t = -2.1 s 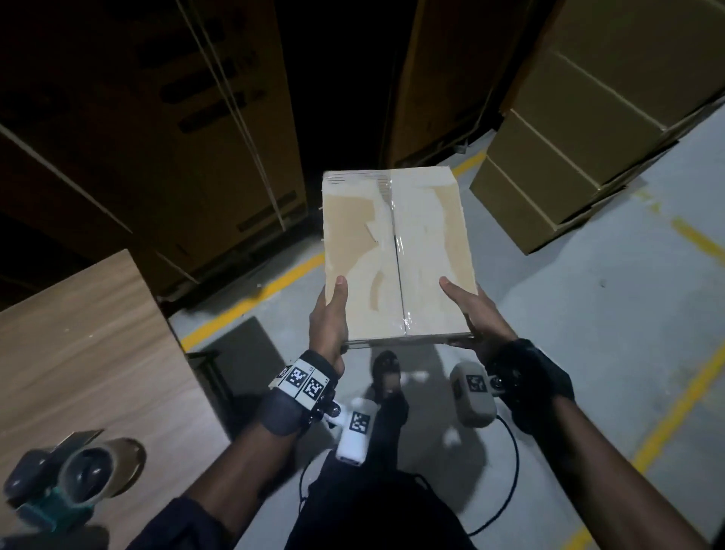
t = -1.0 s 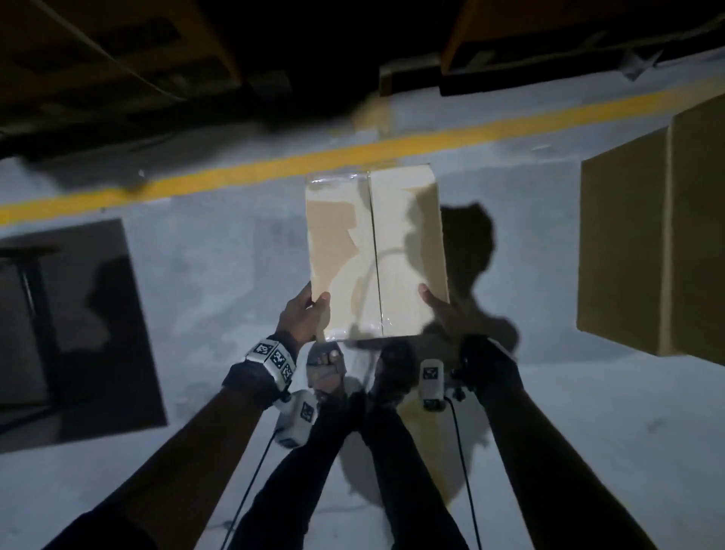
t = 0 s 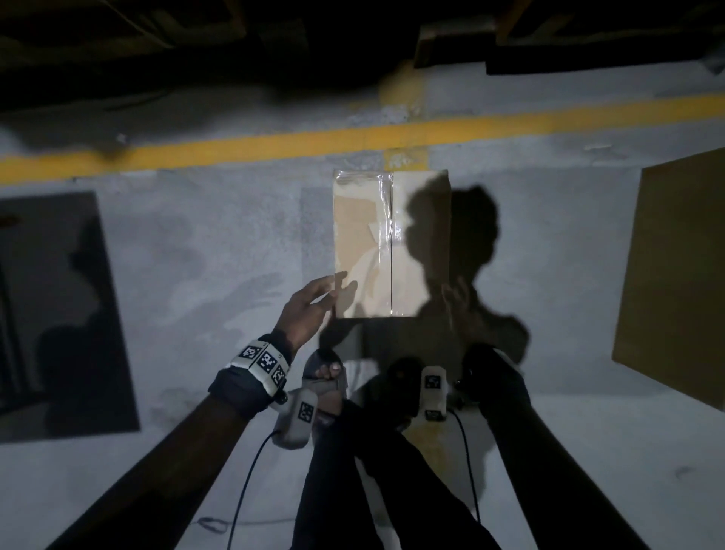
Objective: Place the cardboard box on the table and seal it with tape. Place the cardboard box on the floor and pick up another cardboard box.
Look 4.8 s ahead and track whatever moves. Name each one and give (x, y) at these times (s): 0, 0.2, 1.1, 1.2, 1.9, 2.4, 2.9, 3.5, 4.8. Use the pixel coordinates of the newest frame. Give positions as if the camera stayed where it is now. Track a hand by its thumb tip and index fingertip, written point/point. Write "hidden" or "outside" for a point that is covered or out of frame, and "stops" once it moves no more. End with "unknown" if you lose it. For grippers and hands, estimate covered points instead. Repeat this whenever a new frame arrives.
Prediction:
left hand: (340, 287)/(342, 276) (275, 302)/(286, 289) unknown
right hand: (454, 284)/(461, 285) (457, 301)/(453, 290) unknown

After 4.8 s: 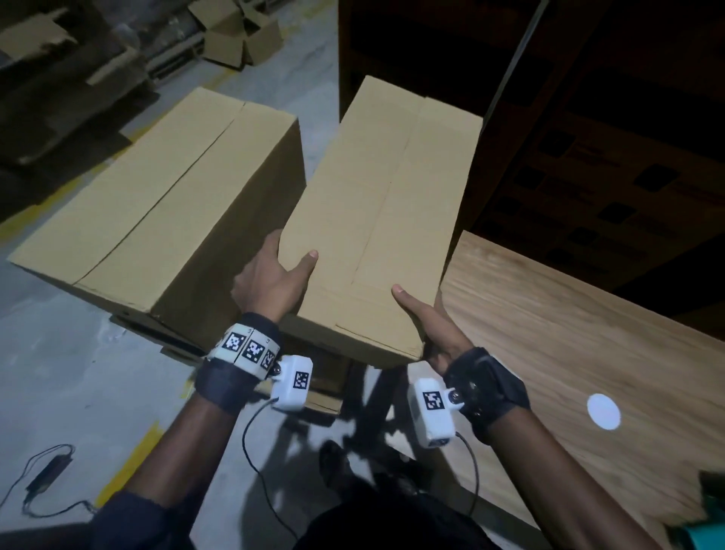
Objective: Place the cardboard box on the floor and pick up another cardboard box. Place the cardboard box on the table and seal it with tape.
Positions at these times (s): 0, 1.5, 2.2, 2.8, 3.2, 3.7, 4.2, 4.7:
long plain cardboard box: (379, 221) (639, 348) (613, 335) (634, 333) (626, 338) (635, 348) (648, 356) (702, 419)
teal tape dispenser: (700, 524) (700, 524) (700, 524) (700, 524) (700, 524) (700, 524) outside outside
left hand: (313, 247)/(283, 232) (654, 376)/(591, 338) (682, 455)/(661, 439) (676, 383)/(639, 320) (667, 447)/(632, 364) outside outside outside
right hand: (391, 290)/(408, 279) outside outside (692, 495)/(708, 436) outside (723, 544)/outside outside outside

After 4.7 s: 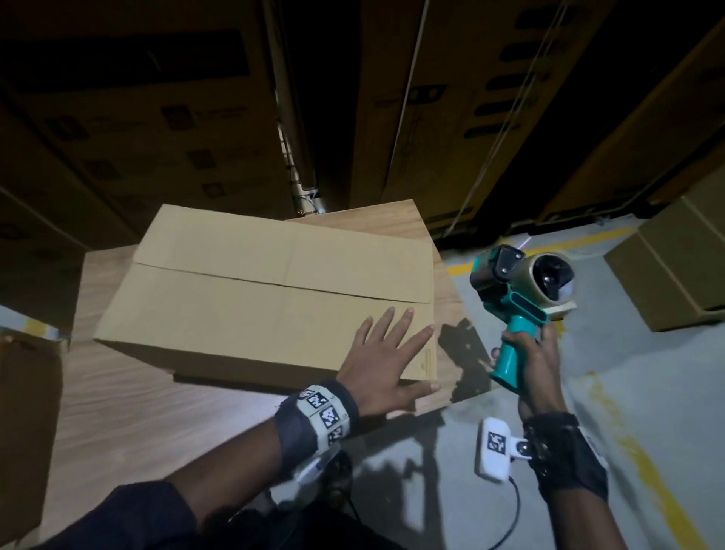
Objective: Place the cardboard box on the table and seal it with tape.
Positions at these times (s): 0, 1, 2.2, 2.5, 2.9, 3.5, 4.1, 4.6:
long plain cardboard box: (278, 295) (293, 300) stops
teal tape dispenser: (521, 304) (211, 261) (70, 224) (64, 210) (145, 212) (169, 223) (163, 222) (185, 229)
left hand: (437, 386)/(432, 326) (163, 277)/(209, 300) (90, 283)/(97, 265) (91, 269)/(90, 239) (49, 263)/(56, 245) (89, 248)/(80, 228) (106, 248)/(97, 224) (110, 258)/(97, 229)
right hand: (505, 339)/(521, 319) (269, 330)/(263, 280) (166, 289)/(148, 244) (159, 274)/(146, 229) (240, 272)/(224, 231) (252, 273)/(231, 235) (250, 268)/(227, 236) (270, 270)/(240, 239)

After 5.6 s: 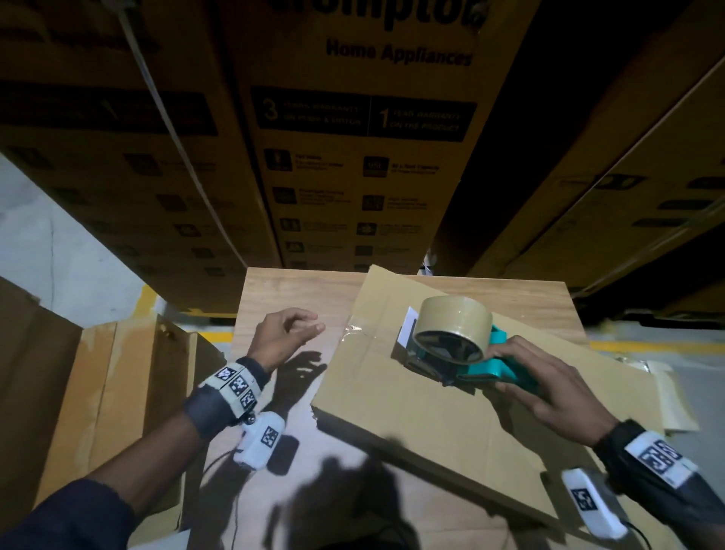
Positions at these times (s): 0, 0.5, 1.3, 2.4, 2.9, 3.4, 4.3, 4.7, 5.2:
long plain cardboard box: (480, 397) (480, 397) (480, 397) (480, 397) (480, 397) (480, 397) (482, 400) (447, 383) (447, 383)
teal tape dispenser: (455, 349) (456, 350) (466, 347) (591, 402) (569, 400) (567, 400) (558, 400) (510, 369) (605, 419)
left hand: (324, 332)/(317, 321) (362, 379)/(363, 323) (359, 380)/(365, 316) (362, 385)/(367, 319) (365, 382)/(363, 320) (399, 381)/(375, 309) (412, 389)/(388, 323) (369, 362)/(354, 305) (367, 363)/(352, 304)
right hand: (501, 392)/(485, 357) (504, 396)/(488, 360) (512, 392)/(499, 358) (654, 467)/(634, 411) (631, 463)/(610, 413) (628, 467)/(610, 407) (603, 452)/(600, 412) (554, 418)/(541, 379) (646, 475)/(637, 432)

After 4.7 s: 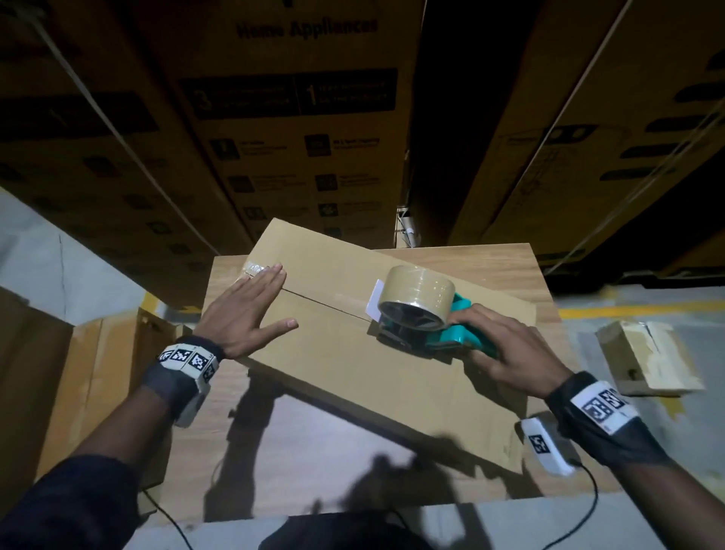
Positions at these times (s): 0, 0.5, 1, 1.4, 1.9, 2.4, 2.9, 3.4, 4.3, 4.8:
long plain cardboard box: (379, 337) (379, 337) (379, 337) (354, 332) (315, 317) (316, 313) (316, 313) (277, 273) stops
teal tape dispenser: (420, 315) (517, 356) (515, 354) (507, 353) (460, 341) (523, 366) (521, 364) (450, 337) (502, 383) (440, 375)
left hand: (292, 321)/(283, 272) (291, 323)/(281, 272) (403, 418)/(401, 329) (340, 335)/(323, 281) (272, 294)/(255, 252) (291, 311)/(273, 259) (467, 439)/(440, 331) (392, 388)/(385, 306) (378, 381)/(390, 314) (380, 383)/(397, 320)
right hand: (466, 358)/(443, 320) (559, 406)/(538, 362) (553, 402)/(538, 361) (548, 402)/(529, 362) (497, 387)/(482, 347) (558, 421)/(547, 380) (555, 416)/(544, 372) (478, 390)/(470, 355) (542, 440)/(528, 400) (460, 423)/(453, 384)

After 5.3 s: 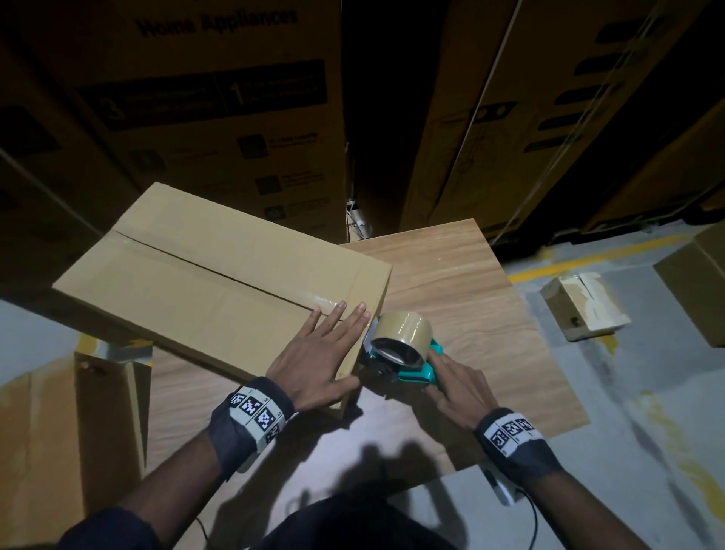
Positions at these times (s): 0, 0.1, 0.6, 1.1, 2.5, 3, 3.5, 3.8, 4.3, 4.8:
long plain cardboard box: (230, 289) (230, 289) (230, 289) (286, 278) (291, 266) stops
teal tape dispenser: (402, 353) (401, 347) (396, 372) (444, 408) (499, 330) (469, 326) (406, 328) (340, 347) (318, 371) (319, 386)
left hand: (359, 380)/(367, 312) (359, 379)/(367, 312) (364, 381)/(366, 315) (322, 399)/(363, 358) (340, 402)/(310, 346) (334, 387)/(296, 338) (273, 372)/(290, 361) (232, 370)/(289, 365) (270, 400)/(287, 402) (257, 412)/(267, 401)
right hand: (430, 388)/(420, 349) (428, 389)/(419, 354) (426, 408)/(414, 379) (468, 457)/(454, 425) (502, 368)/(500, 343) (472, 370)/(471, 341) (409, 378)/(412, 353) (366, 396)/(361, 357) (344, 422)/(339, 373) (349, 430)/(334, 384)

